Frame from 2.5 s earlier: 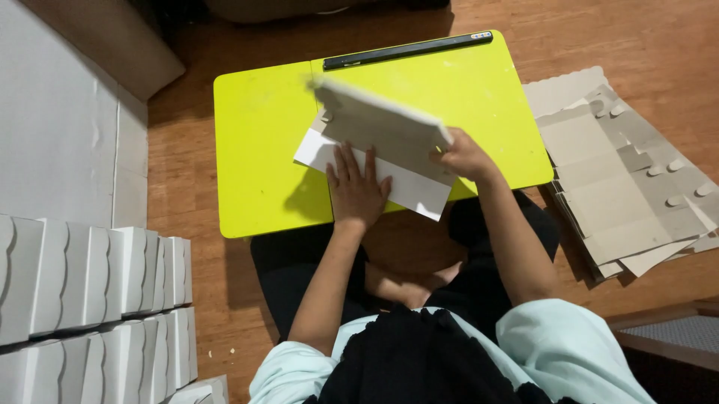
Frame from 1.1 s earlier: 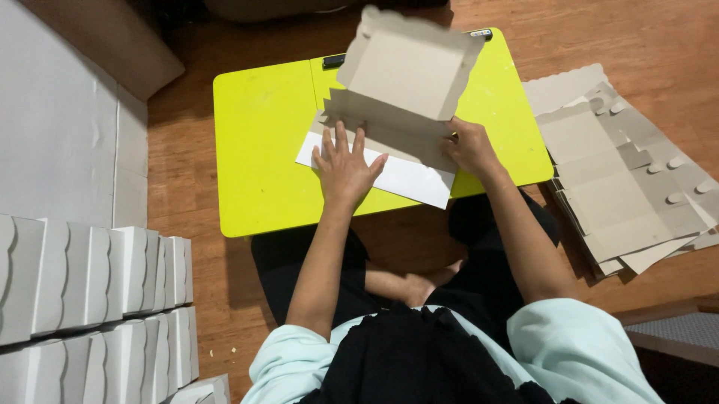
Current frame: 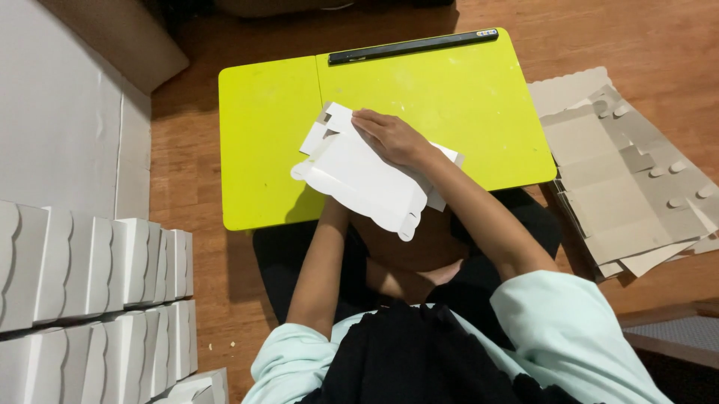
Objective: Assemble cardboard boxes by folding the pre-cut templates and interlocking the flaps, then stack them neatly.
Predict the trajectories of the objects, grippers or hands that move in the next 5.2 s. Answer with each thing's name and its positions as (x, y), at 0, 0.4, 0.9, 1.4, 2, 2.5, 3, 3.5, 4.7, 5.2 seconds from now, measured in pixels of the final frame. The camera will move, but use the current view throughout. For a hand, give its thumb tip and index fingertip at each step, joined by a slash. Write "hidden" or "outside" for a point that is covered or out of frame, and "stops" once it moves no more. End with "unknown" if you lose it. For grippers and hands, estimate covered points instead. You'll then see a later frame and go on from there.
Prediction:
white and grey cardboard box template: (371, 171) (371, 180) (369, 179) (370, 182) (374, 181) (383, 176) (387, 182) (387, 175) (394, 124) (391, 154)
left hand: (372, 152)/(367, 144) (358, 167)/(360, 160) (309, 143)/(316, 135) (362, 140)/(351, 112) (362, 141)/(350, 112) (365, 138)/(348, 111) (325, 106)/(349, 114) (331, 107)/(354, 130) (355, 137)/(363, 126) (330, 120)/(333, 118)
right hand: (365, 133)/(353, 121) (350, 148)/(341, 130) (350, 153)/(336, 139) (360, 148)/(346, 130) (424, 174)/(417, 141) (422, 226)/(423, 161) (421, 233)/(405, 203) (441, 206)/(400, 191) (427, 95)/(429, 65) (432, 123)/(431, 116)

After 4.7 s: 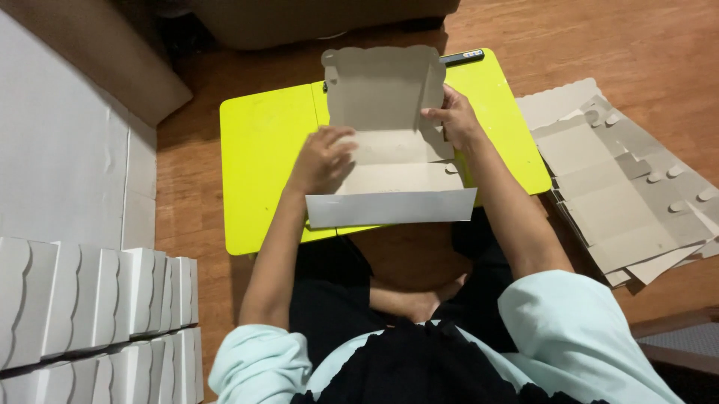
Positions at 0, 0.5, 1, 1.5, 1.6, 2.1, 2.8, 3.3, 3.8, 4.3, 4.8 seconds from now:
white and grey cardboard box template: (388, 146) (387, 175) (387, 176) (386, 177) (386, 176) (376, 173) (376, 174) (380, 172) (396, 187) (386, 205) (391, 213)
left hand: (351, 160)/(358, 150) (327, 145)/(329, 143) (359, 155)/(366, 131) (379, 178)/(381, 142) (372, 183)/(373, 139) (332, 180)/(333, 136) (344, 199)/(331, 134) (335, 174)/(311, 103) (333, 133)/(336, 104) (340, 136)/(338, 105) (336, 130)/(339, 120)
right hand: (418, 117)/(419, 89) (425, 143)/(423, 137) (431, 147)/(413, 154) (391, 182)/(386, 146) (401, 178)/(398, 144) (409, 175)/(406, 142) (404, 194)/(401, 135) (419, 147)/(408, 111) (412, 98)/(412, 83) (415, 117)/(412, 103) (422, 120)/(415, 112)

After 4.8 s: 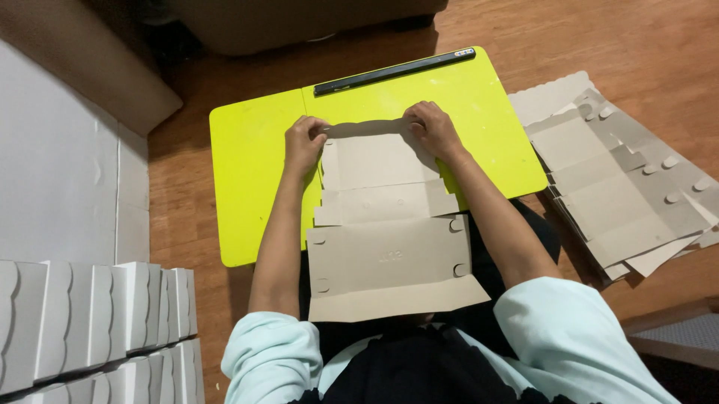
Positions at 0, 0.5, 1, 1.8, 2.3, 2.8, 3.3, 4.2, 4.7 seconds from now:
white and grey cardboard box template: (385, 219) (385, 218) (389, 222) (390, 221) (390, 224) (389, 218) (387, 219) (393, 202) (375, 155)
left hand: (327, 137)/(329, 127) (326, 137)/(329, 127) (338, 147)/(338, 148) (340, 137)/(343, 136) (335, 144)/(337, 146) (354, 162)/(361, 138) (354, 157)/(361, 138) (338, 144)/(342, 122) (299, 130)/(287, 110)
right hand: (412, 124)/(405, 116) (409, 122)/(407, 122) (406, 125)/(401, 129) (417, 118)/(413, 124) (417, 123)/(414, 129) (415, 135)/(413, 136) (350, 174)/(356, 136) (434, 166)/(440, 130) (433, 113)/(437, 89)

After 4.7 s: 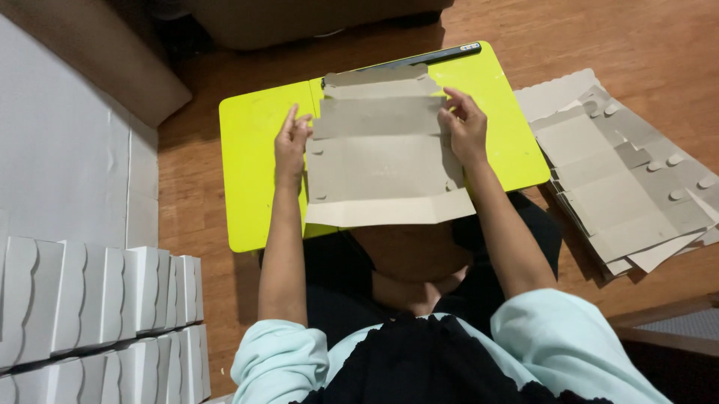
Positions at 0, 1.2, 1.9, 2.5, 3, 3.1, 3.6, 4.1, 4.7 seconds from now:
white and grey cardboard box template: (382, 151) (380, 127) (383, 130) (382, 133) (378, 141) (379, 143) (384, 147) (380, 144) (373, 142)
left hand: (307, 126)/(295, 106) (326, 113)/(315, 76) (336, 158)/(333, 135) (364, 173)/(363, 160) (370, 178)/(369, 166) (366, 180)/(366, 172) (360, 185)/(362, 180) (337, 182)/(354, 172) (334, 245)/(360, 200)
right hand: (440, 111)/(445, 87) (448, 132)/(459, 92) (448, 124)/(441, 118) (416, 162)/(411, 146) (408, 169)/(400, 155) (412, 171)/(405, 156) (450, 191)/(434, 181) (428, 208)/(417, 192) (425, 200)/(422, 187)

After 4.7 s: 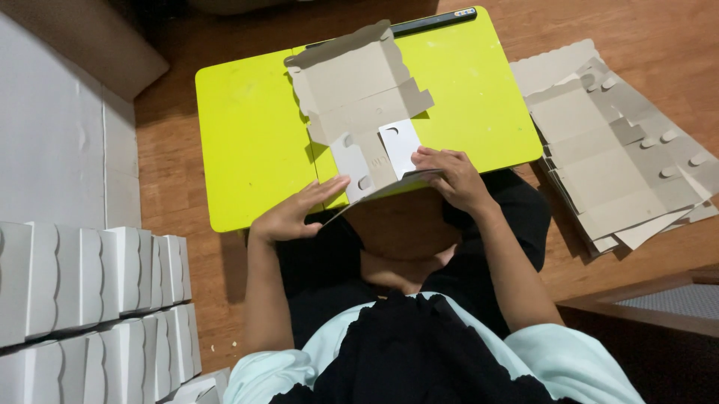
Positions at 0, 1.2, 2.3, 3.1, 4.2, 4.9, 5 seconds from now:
white and grey cardboard box template: (364, 118) (363, 127) (372, 124) (376, 123) (379, 108) stops
left hand: (323, 227)/(349, 180) (357, 207)/(326, 175) (345, 185)/(362, 161) (318, 166)/(317, 156) (337, 168)/(326, 146) (338, 166)/(333, 153) (339, 165)/(334, 153)
right hand: (418, 180)/(415, 166) (424, 178)/(424, 151) (358, 233)/(363, 206) (358, 218)/(353, 215) (352, 170)/(341, 156) (363, 169)/(344, 150) (363, 169)/(345, 151)

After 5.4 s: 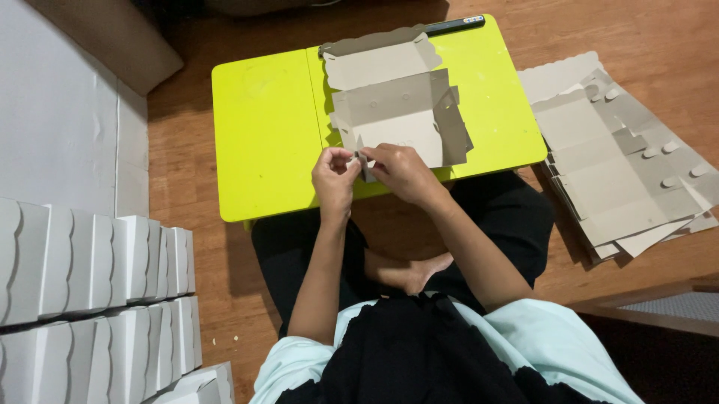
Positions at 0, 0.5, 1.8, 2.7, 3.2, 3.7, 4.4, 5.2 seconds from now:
white and grey cardboard box template: (393, 107) (393, 104) (405, 101) stops
left hand: (362, 160)/(352, 153) (361, 163)/(349, 153) (381, 148)/(363, 132) (377, 157)/(363, 140) (369, 165)/(357, 149) (374, 161)/(359, 148) (374, 156)/(359, 143) (365, 166)/(359, 148)
right hand: (374, 170)/(362, 155) (369, 169)/(358, 154) (383, 147)/(379, 145) (390, 153)/(381, 141) (386, 157)/(374, 157) (385, 156)/(372, 149) (376, 152)/(370, 142) (370, 156)/(363, 149)

